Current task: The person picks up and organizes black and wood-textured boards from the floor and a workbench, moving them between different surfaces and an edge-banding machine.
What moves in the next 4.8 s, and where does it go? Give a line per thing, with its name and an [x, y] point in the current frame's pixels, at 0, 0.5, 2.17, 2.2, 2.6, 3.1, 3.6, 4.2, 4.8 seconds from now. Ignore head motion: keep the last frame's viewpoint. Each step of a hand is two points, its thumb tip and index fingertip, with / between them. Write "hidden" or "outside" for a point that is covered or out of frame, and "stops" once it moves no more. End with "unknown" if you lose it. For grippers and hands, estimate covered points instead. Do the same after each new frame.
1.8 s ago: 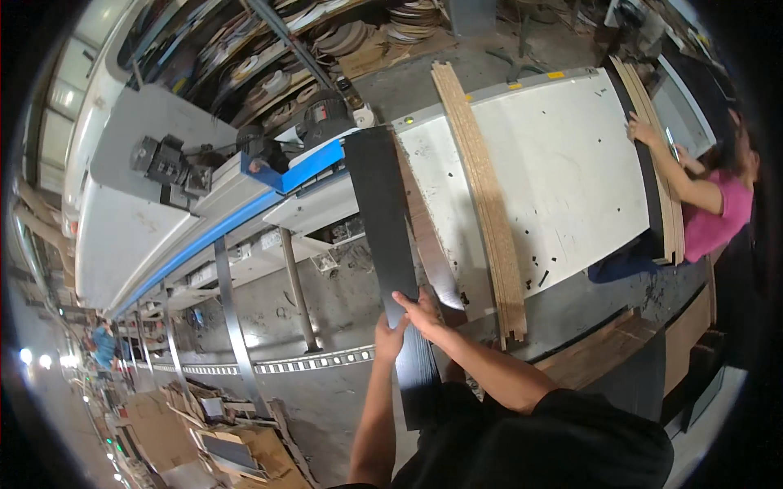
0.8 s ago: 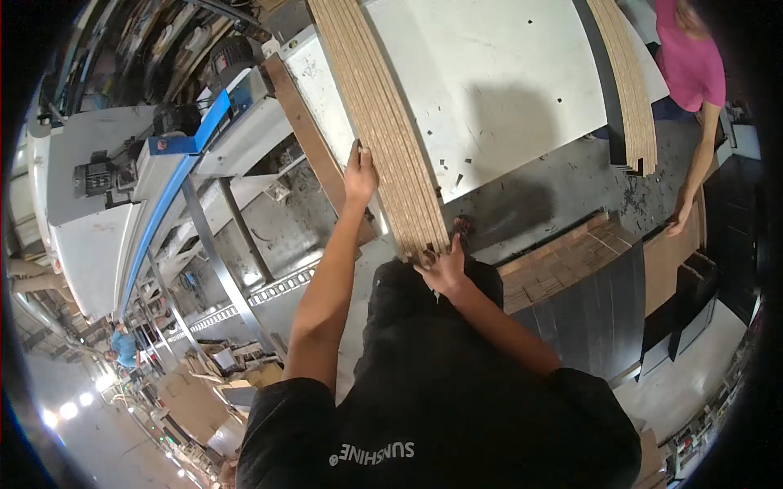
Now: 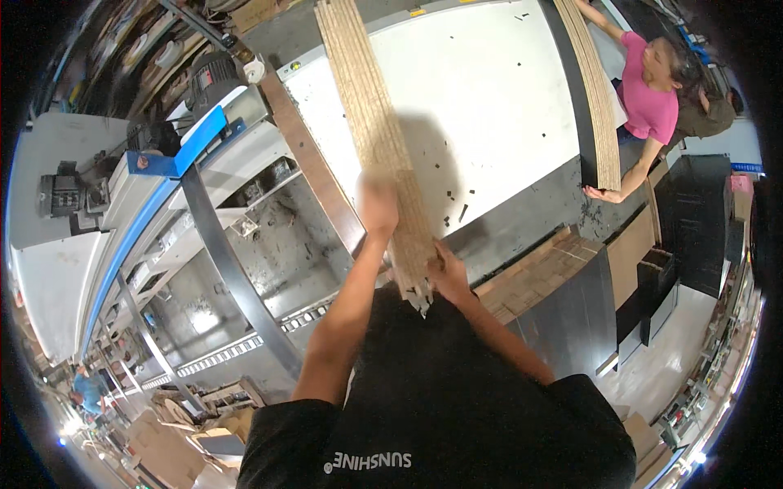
stack of wood-edged boards: [383, 153] [374, 143] [484, 96] [483, 94] [490, 90] [499, 94] [502, 79] [506, 78] [507, 84]
long black board: [228, 269] [228, 269] [228, 269] [228, 269] [228, 269] [228, 269] [228, 269] [228, 269] [263, 242]
long black board: [149, 340] [149, 340] [149, 340] [149, 340] [149, 340] [149, 340] [149, 340] [234, 281] [224, 274]
left hand: [388, 181]/[359, 173] [400, 115]/[334, 106] [507, 70]/[475, 39] [505, 70]/[474, 39] [512, 71]/[479, 43] [504, 107]/[465, 102] [519, 177]/[495, 168] [252, 294]/[248, 308] [295, 289]/[254, 292]
right hand: [431, 263]/[435, 242] [420, 266]/[427, 245] [538, 202]/[519, 190] [537, 202]/[519, 190] [539, 199]/[520, 189] [552, 189]/[544, 180] [536, 203]/[550, 171] [544, 197]/[569, 167] [539, 253]/[554, 231]

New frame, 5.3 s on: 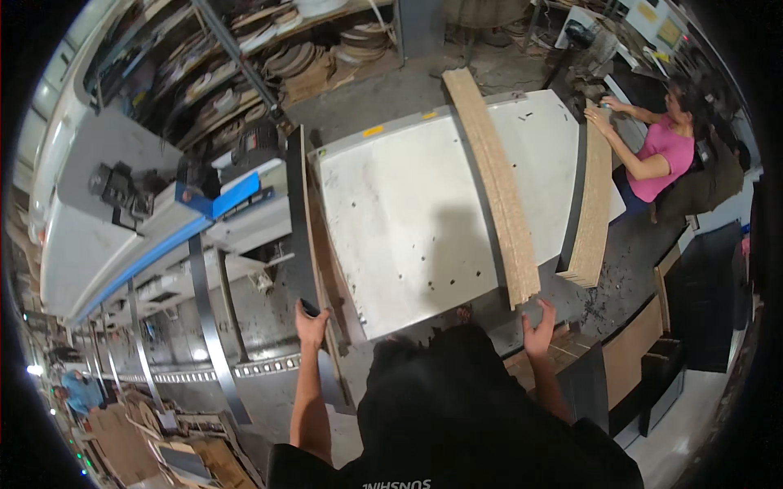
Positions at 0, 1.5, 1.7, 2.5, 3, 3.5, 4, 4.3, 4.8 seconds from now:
long black board: [210, 333] [210, 333] [242, 287] [425, 192] [481, 186] hidden hidden hidden hidden
long black board: [139, 346] [139, 346] [139, 346] [139, 346] [139, 346] [139, 346] [272, 270] [427, 202] [578, 173]
left hand: [328, 310]/[298, 299] [308, 276]/[286, 271] [265, 313]/[229, 303] [413, 212]/[407, 199] [464, 180]/[450, 176] [379, 258]/[363, 249] [276, 320]/[256, 298] [364, 253]/[350, 234] [449, 187]/[442, 189]
right hand: [528, 314]/[540, 301] [507, 327]/[508, 286] [510, 323]/[501, 287] [502, 316]/[499, 290] [503, 320]/[506, 284] [502, 314]/[500, 291] [508, 319]/[524, 294] [550, 306]/[567, 294] [578, 253]/[594, 244]

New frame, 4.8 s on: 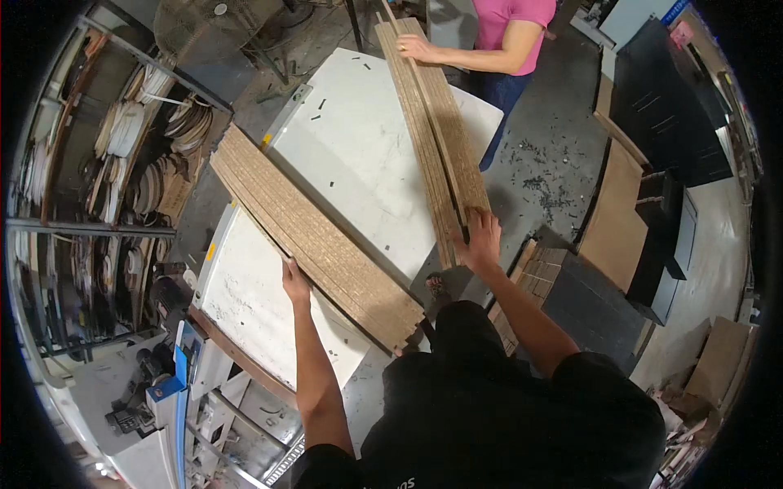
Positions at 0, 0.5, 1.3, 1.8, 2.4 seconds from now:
bunch of black boards with wood edges: [425, 147] [379, 117] [361, 132] [357, 125] [315, 208]
left hand: [288, 260]/[291, 256] [330, 182]/[336, 189] [373, 201]/[368, 205] [378, 199]/[363, 210] [357, 368]/[347, 370]
right hand: [456, 229]/[471, 204] [420, 212]/[415, 178] [416, 238]/[424, 209] [380, 206]/[382, 201] [308, 159]/[310, 176]

